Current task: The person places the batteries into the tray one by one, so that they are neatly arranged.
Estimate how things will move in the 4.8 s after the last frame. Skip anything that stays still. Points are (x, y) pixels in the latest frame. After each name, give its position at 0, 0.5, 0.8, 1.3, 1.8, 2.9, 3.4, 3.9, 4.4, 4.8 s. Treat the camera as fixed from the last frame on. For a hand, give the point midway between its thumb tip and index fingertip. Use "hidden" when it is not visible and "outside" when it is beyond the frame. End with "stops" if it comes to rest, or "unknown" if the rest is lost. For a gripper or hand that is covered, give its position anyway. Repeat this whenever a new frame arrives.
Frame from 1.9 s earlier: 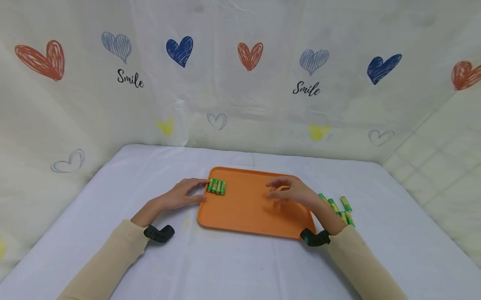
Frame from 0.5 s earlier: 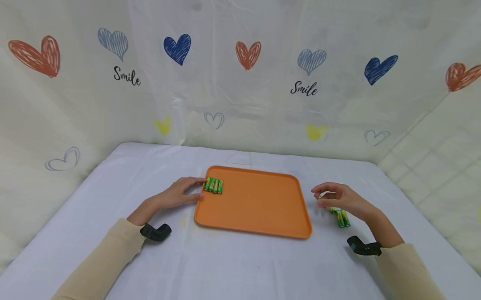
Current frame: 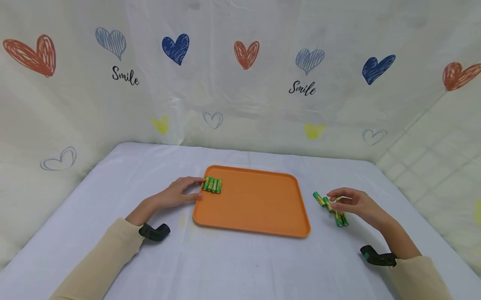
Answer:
green and yellow battery: (344, 220) (344, 220) (344, 220) (350, 218) (351, 216) (348, 213) (341, 209) (329, 205) (316, 199) (305, 195)
right hand: (338, 202) (354, 210) (359, 211) (360, 217) (359, 218) (355, 213) (347, 208) (337, 204) (322, 199) (313, 195)

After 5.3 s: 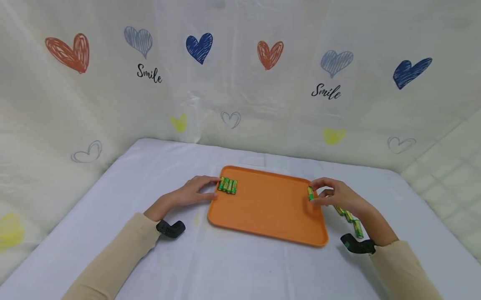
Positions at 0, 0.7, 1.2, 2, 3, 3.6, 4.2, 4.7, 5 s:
green and yellow battery: (310, 193) (290, 184) (274, 181) (256, 179) (243, 185) (239, 188) stops
right hand: (318, 194) (296, 186) (280, 182) (262, 181) (249, 184) (245, 187) (246, 185) (252, 188) (255, 189)

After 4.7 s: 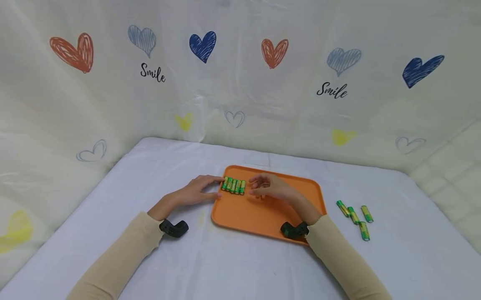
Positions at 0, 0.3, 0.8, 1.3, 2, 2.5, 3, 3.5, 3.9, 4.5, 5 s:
right hand: (256, 188) (258, 189) (264, 188) (274, 187) (295, 191) (306, 194) (323, 199) (340, 204) (354, 207) (370, 215) (374, 226)

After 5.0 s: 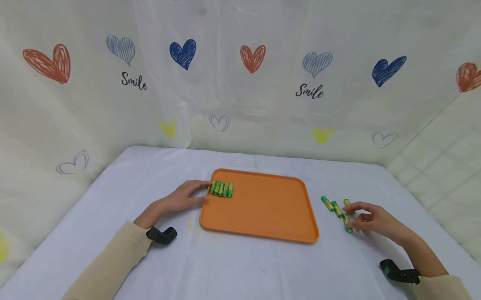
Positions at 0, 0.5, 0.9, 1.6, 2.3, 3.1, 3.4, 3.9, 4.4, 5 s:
green and yellow battery: (347, 223) (347, 222) (346, 222) (345, 222) (339, 214) (324, 207) (315, 204) (305, 200) (296, 196) (281, 192)
right hand: (354, 218) (355, 223) (355, 222) (354, 222) (348, 215) (331, 208) (323, 205) (313, 201) (305, 197) (290, 193)

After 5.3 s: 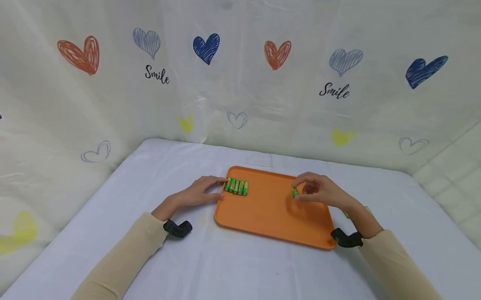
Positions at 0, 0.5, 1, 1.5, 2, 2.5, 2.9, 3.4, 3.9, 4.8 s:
green and yellow battery: (295, 193) (283, 190) (270, 189) (261, 189) (254, 188) stops
right hand: (303, 194) (291, 191) (277, 190) (267, 191) (259, 188) (256, 189) (254, 188) (253, 189) (260, 190) (277, 189)

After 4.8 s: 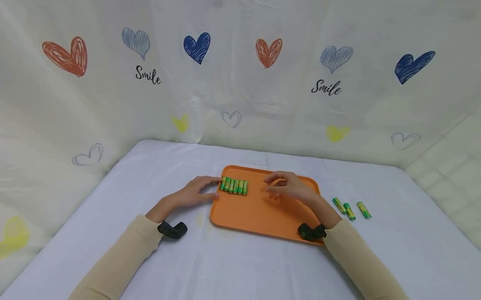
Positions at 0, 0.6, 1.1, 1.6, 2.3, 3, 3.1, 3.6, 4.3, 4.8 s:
green and yellow battery: (349, 212) (349, 212) (349, 212) (349, 212) (349, 212) (349, 211) (347, 210) (344, 212) (343, 213) (338, 208)
right hand: (272, 187) (290, 185) (306, 186) (329, 189) (358, 201) (357, 211) (356, 212) (351, 213) (351, 214) (346, 210)

